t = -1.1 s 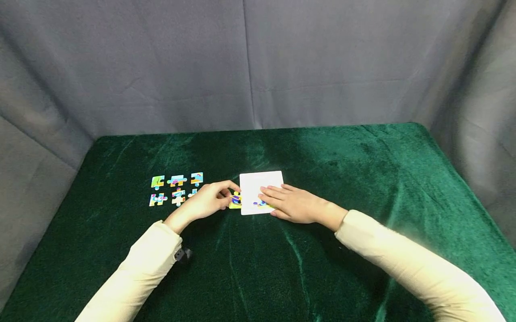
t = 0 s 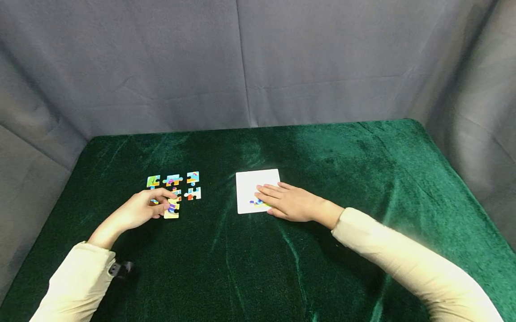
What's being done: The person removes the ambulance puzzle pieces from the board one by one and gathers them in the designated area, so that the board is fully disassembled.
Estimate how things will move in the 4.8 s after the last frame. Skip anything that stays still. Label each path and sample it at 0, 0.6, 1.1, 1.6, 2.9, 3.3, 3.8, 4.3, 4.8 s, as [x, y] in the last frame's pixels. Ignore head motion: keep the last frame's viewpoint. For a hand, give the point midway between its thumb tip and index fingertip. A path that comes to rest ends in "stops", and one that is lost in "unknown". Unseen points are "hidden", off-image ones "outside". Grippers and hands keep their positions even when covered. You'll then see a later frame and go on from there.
yellow and purple corner puzzle piece: [172, 210] [150, 216] stops
left hand: [180, 201] [158, 207] [157, 209] [157, 209] [226, 195] [248, 196] [259, 200] stops

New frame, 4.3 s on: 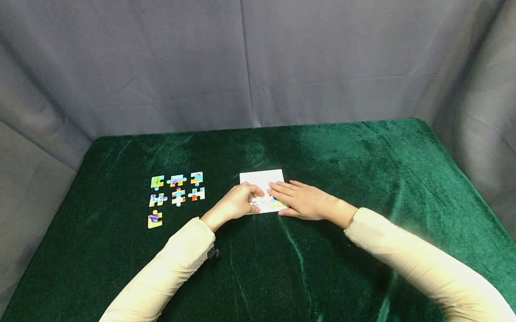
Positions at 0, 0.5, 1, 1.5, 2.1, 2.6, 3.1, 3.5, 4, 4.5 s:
white, blue and yellow edge puzzle piece: [262, 202] [261, 202] [263, 202] [261, 197] [233, 194] [203, 200] [177, 207] [177, 212] stops
left hand: [262, 201] [263, 201] [262, 203] [261, 191] [235, 190] [206, 196] [181, 202] [179, 207] stops

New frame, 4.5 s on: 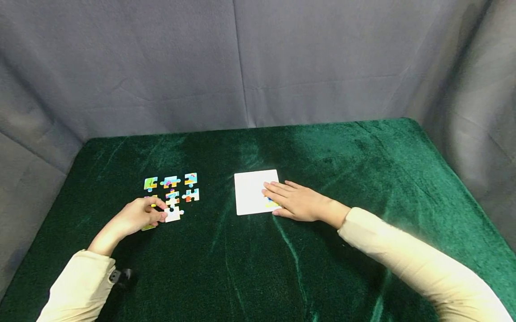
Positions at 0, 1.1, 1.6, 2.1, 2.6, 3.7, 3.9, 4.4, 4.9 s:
corner puzzle piece with blue wheel: [270, 201] [270, 201] [270, 201] [270, 201] [270, 201] [272, 199] [272, 198] [242, 197] [206, 206]
left hand: [173, 211] [182, 200] [220, 190] [250, 190] [266, 194] [272, 196] [270, 193] [243, 191] [209, 199]

